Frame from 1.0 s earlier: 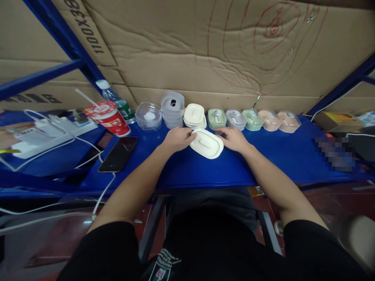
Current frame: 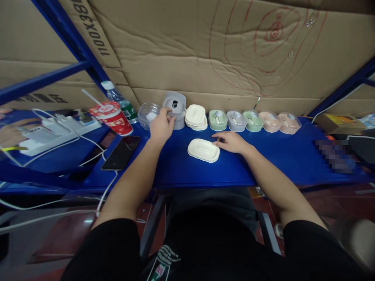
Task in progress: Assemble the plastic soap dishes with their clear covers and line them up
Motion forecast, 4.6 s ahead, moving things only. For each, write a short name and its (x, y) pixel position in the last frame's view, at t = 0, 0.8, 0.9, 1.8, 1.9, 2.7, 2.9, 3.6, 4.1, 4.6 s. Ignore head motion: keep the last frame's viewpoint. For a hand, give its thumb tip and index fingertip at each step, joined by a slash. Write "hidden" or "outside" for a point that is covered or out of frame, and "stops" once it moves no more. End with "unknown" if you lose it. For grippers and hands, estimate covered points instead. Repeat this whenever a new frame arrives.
grey slotted soap dish tray: (175, 103) (176, 109) (176, 110) (207, 140) (207, 143) (206, 145) stops
right hand: (213, 143)/(211, 137) (214, 140)/(212, 131) (213, 137)/(213, 125) (214, 134)/(224, 145) (213, 139)/(225, 149) (211, 142)/(224, 151) stops

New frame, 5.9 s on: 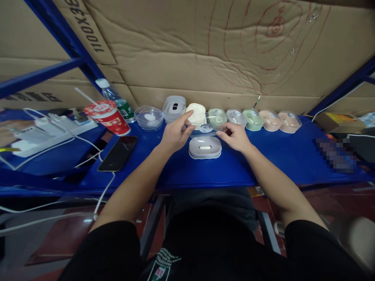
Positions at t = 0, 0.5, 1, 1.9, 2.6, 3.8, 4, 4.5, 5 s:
cream soap dish base: (205, 148) (205, 148) (205, 149) (222, 148) hidden hidden hidden hidden hidden
grey slotted soap dish tray: (205, 147) (205, 147) (205, 148) (222, 146) (249, 139) (273, 142) (270, 141) stops
clear soap dish cover: (204, 127) (205, 142) (205, 144) (223, 143) (249, 136) (273, 139) stops
cream soap dish base: (196, 113) (196, 113) (196, 113) (196, 113) (196, 113) (207, 122) (210, 141) (209, 144) (209, 144)
left hand: (194, 127)/(192, 112) (197, 132)/(197, 138) (197, 136)/(196, 139) (200, 145)/(199, 139) (193, 133)/(191, 116) (198, 136)/(195, 130) (202, 145)/(199, 143) (190, 128)/(187, 116) (175, 118)/(174, 115)
right hand: (215, 132)/(217, 132) (214, 138)/(224, 151) (211, 143)/(224, 155) (217, 143)/(216, 144) (216, 149)/(223, 149) (252, 108)/(251, 121) (239, 113)/(241, 124) (215, 144)/(214, 139) (215, 145)/(215, 140)

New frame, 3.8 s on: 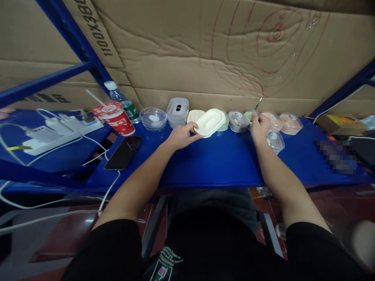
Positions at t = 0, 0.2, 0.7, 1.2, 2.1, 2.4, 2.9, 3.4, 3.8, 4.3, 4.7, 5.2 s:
cream soap dish base: (210, 123) (213, 141) stops
grey slotted soap dish tray: (178, 108) (178, 108) (178, 108) (178, 108) (216, 125) (214, 131) (212, 142) stops
clear soap dish cover: (154, 118) (154, 118) (154, 118) (154, 118) (154, 118) (154, 118) (154, 118) (154, 118) (154, 116) (161, 88) (215, 126) (213, 138)
left hand: (201, 136)/(198, 130) (205, 146)/(201, 143) (193, 128)/(190, 117) (179, 119)/(178, 116) (200, 137)/(196, 132) (200, 132)/(193, 141) (201, 137)/(193, 147) (170, 122)/(159, 113) (155, 131)/(153, 127) (158, 108)/(156, 105) (197, 130)/(196, 130) (203, 136)/(202, 132)
right hand: (254, 109)/(253, 122) (242, 114)/(243, 126) (217, 145)/(217, 140) (217, 145)/(217, 140) (222, 132)/(229, 113) (224, 126)/(229, 135) (221, 139)/(227, 148) (220, 136)/(229, 142) (220, 137)/(229, 142) (222, 130)/(226, 126) (222, 130)/(225, 119) (219, 133)/(230, 142)

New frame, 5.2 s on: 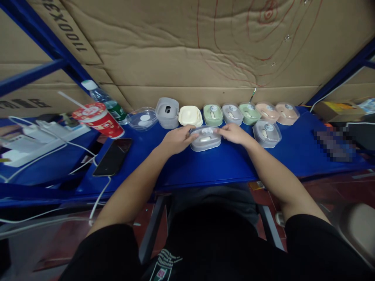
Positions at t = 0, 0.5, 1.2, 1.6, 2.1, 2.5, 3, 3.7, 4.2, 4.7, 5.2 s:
grey slotted soap dish tray: (267, 134) (267, 134) (267, 134) (267, 134) (275, 135) (282, 136) stops
clear soap dish cover: (268, 131) (268, 131) (268, 131) (268, 131) (276, 132) (282, 132) stops
grey slotted soap dish tray: (206, 140) (203, 141) (225, 145) (237, 136) (258, 134) stops
clear soap dish cover: (206, 136) (203, 137) (224, 140) (236, 133) (258, 131) stops
cream soap dish base: (190, 116) (190, 116) (190, 116) (190, 116) (189, 116) (189, 115) (207, 136) (210, 146) (204, 145) stops
grey slotted soap dish tray: (168, 110) (168, 110) (168, 110) (168, 110) (168, 110) (168, 110) (168, 110) (165, 110) (165, 100) (209, 125) (205, 136)
left hand: (196, 134)/(195, 129) (197, 140)/(193, 140) (191, 129)/(186, 135) (183, 126)/(179, 116) (183, 129)/(181, 125) (185, 126)/(182, 123) (198, 135)/(190, 139) (167, 122)/(164, 119) (168, 117)/(160, 112) (196, 136)/(191, 132) (191, 135)/(196, 127)
right hand: (213, 129)/(224, 138) (210, 134)/(219, 136) (209, 149)/(217, 147) (198, 138)/(201, 131) (233, 108)/(235, 108) (233, 108)/(235, 110) (210, 130)/(209, 128) (212, 136)/(212, 129) (212, 136)/(211, 131) (215, 126)/(218, 110) (213, 126)/(224, 142)

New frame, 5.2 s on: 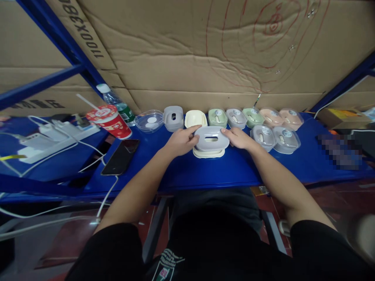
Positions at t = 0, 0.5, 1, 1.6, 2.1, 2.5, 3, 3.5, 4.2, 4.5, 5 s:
cream soap dish base: (209, 152) (209, 152) (209, 152) (209, 152) (209, 152) (209, 152) (211, 148) (211, 146) (210, 147) (214, 147) hidden
grey slotted soap dish tray: (211, 139) (209, 147) (208, 147) (208, 147) (208, 147) (208, 147) (210, 147) (210, 145) (210, 145) (213, 145) (214, 148)
clear soap dish cover: (149, 120) (149, 120) (150, 120) (175, 102) (209, 139) (210, 145) (210, 145) (210, 142) (210, 142) (214, 142) (214, 145)
left hand: (196, 138)/(201, 130) (184, 127)/(183, 125) (151, 131)/(150, 128) (170, 112)/(165, 105) (197, 126)/(200, 126) (202, 136)/(202, 142) (205, 137)/(205, 135) (204, 137)/(204, 134) (207, 143)/(206, 134) (204, 141)/(204, 134) (204, 140)/(202, 134)
right hand: (218, 129)/(228, 145) (213, 140)/(225, 148) (214, 141)/(225, 147) (217, 129)/(220, 118) (217, 128)/(225, 144) (214, 139)/(228, 152) (214, 140)/(226, 144) (218, 132)/(226, 141) (218, 132)/(225, 140) (222, 130)/(227, 135) (210, 154)/(204, 144)

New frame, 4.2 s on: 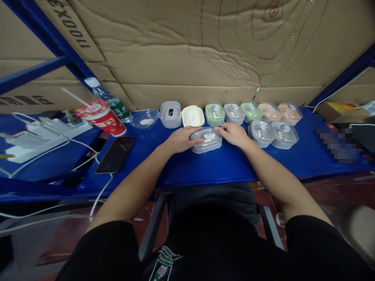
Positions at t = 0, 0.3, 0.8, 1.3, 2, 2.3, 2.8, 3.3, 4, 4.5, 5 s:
grey slotted soap dish tray: (284, 136) (284, 136) (284, 136) (284, 136) (295, 136) stops
clear soap dish cover: (285, 133) (285, 133) (285, 133) (285, 133) (296, 133) stops
grey slotted soap dish tray: (261, 133) (261, 133) (261, 133) (261, 133) (272, 134) (276, 135) stops
clear soap dish cover: (262, 130) (262, 130) (262, 130) (262, 130) (273, 131) (276, 131) stops
grey slotted soap dish tray: (206, 141) (210, 141) (211, 145) (237, 135) (254, 133) stops
clear soap dish cover: (207, 138) (211, 138) (211, 141) (237, 132) (254, 130) stops
cream soap dish base: (193, 116) (193, 116) (193, 116) (193, 116) (191, 121) (193, 117) (208, 128) (205, 144) (202, 145) (198, 154) (198, 154)
grey slotted soap dish tray: (171, 113) (171, 113) (171, 113) (171, 113) (171, 113) (171, 113) (171, 113) (171, 113) (171, 113) (203, 121) (201, 143)
left hand: (203, 139)/(203, 129) (201, 137)/(201, 130) (200, 136)/(199, 130) (191, 130)/(189, 121) (190, 135)/(190, 131) (190, 129)/(188, 129) (202, 133)/(195, 134) (188, 128)/(180, 130) (173, 123)/(168, 117) (192, 124)/(187, 111) (191, 137)/(189, 144)
right hand: (215, 128)/(222, 136) (219, 126)/(224, 130) (206, 151)/(200, 141) (197, 149)/(195, 137) (233, 107)/(227, 111) (237, 105)/(231, 109) (214, 124)/(214, 111) (208, 138)/(207, 130) (208, 141)/(205, 134) (214, 124)/(216, 122) (209, 131)/(220, 142)

